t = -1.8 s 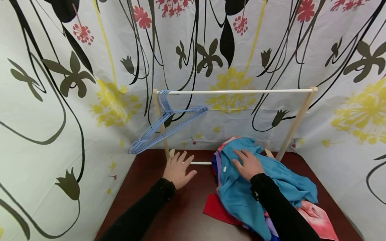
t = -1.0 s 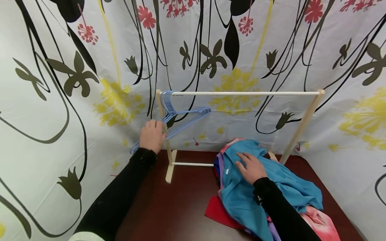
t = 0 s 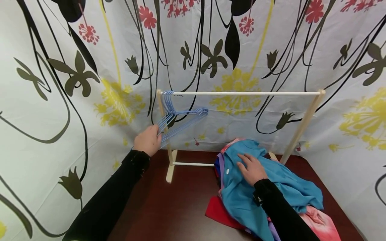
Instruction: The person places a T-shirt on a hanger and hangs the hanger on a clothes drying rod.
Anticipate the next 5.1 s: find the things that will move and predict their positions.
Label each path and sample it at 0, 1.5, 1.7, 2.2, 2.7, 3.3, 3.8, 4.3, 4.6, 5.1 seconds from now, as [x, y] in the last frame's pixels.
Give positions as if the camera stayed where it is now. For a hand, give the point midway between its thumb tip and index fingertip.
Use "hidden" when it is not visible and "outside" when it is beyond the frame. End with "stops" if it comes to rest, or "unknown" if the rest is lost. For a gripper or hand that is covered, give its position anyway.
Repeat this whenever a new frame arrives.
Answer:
teal T-shirt: [270, 183] [270, 183] [270, 183] [270, 183] [270, 183] [246, 188] stops
light blue wire hanger: hidden [195, 148] [198, 155] [199, 156] [198, 157] [197, 158] [199, 161] [200, 161] stops
left hand: [160, 136] [181, 169] [184, 176] [186, 178] [185, 179] [184, 181] [185, 182] stops
right hand: [241, 160] [248, 167] [248, 167] [235, 152] [231, 151] [231, 154] [233, 155] [237, 151] stops

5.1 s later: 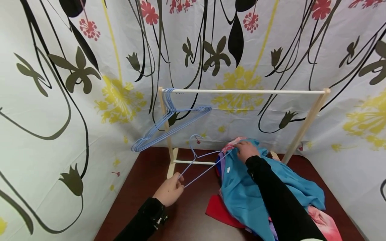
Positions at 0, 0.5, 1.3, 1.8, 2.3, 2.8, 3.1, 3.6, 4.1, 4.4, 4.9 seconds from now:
teal T-shirt: [250, 187] [247, 188] [250, 189] [251, 189] [251, 190] [253, 191] [253, 191] [255, 190] [255, 192] [256, 194] [257, 194]
light blue wire hanger: [201, 162] [200, 164] [206, 164] [208, 163] [213, 162] [216, 162] [219, 161] [225, 160] [230, 159] [231, 159] [234, 158]
left hand: [186, 184] [184, 186] [190, 186] [194, 185] [200, 184] [204, 184] [207, 183] [213, 183] [220, 182] [223, 182] [228, 181]

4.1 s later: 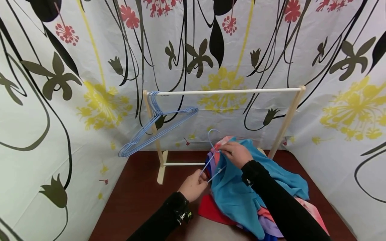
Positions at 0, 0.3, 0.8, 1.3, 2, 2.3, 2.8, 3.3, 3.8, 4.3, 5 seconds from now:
light blue wire hanger: [217, 158] [218, 158] [221, 157] [224, 157] [231, 154] [235, 151] [243, 149] [241, 152] [236, 156] stops
left hand: [208, 181] [212, 181] [216, 179] [219, 178] [218, 194] [216, 193] [213, 193] [213, 190] [222, 178] [228, 170] [226, 165]
right hand: [223, 151] [222, 152] [222, 151] [225, 152] [232, 145] [237, 141] [245, 139] [244, 143] [237, 148] [235, 152] [236, 151]

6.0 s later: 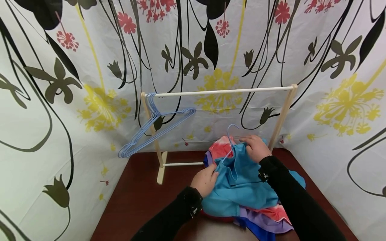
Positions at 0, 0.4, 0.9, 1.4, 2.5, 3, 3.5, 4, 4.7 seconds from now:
teal T-shirt: [246, 182] [245, 181] [245, 180] [246, 179] [246, 182] [247, 181] [251, 181] [262, 174] [275, 171]
light blue wire hanger: [232, 150] [231, 149] [227, 147] [227, 147] [232, 145] [237, 144] [251, 135] [264, 117] [278, 114]
left hand: [220, 173] [218, 174] [215, 174] [214, 173] [214, 177] [213, 185] [228, 182] [250, 165] [276, 146]
right hand: [247, 142] [253, 141] [266, 138] [267, 144] [255, 140] [258, 138] [259, 130] [266, 112] [279, 111]

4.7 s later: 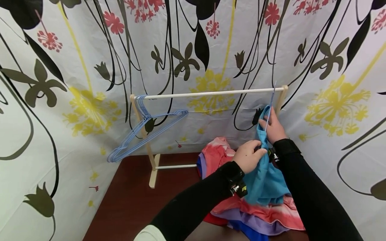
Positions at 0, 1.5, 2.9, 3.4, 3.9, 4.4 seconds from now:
teal T-shirt: [265, 174] [261, 163] stops
left hand: [268, 147] [244, 176] [168, 170] [142, 146] [128, 140] [133, 147]
right hand: [271, 112] [276, 125] [228, 162] [231, 162] [233, 163] [233, 164]

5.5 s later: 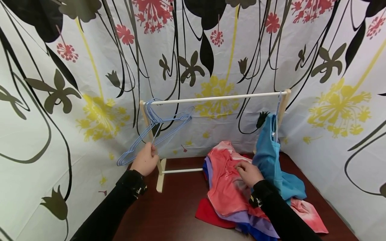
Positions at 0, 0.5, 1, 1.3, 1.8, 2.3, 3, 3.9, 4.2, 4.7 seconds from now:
light blue wire hanger: [166, 129] [182, 145] [188, 153] [189, 154] [189, 155] [189, 157] [197, 162] [205, 160] [207, 160] [209, 157]
pink tie-dye T-shirt: [230, 184] [230, 184] [230, 184] [230, 184] [210, 164] [208, 169] [212, 176] [205, 172] [199, 166] [190, 161]
left hand: [156, 153] [169, 169] [175, 177] [177, 178] [178, 180] [177, 181] [182, 186] [192, 184] [195, 183] [200, 181]
right hand: [239, 168] [237, 170] [220, 165] [213, 161] [211, 162] [225, 150] [230, 145] [221, 150] [218, 149] [216, 149]

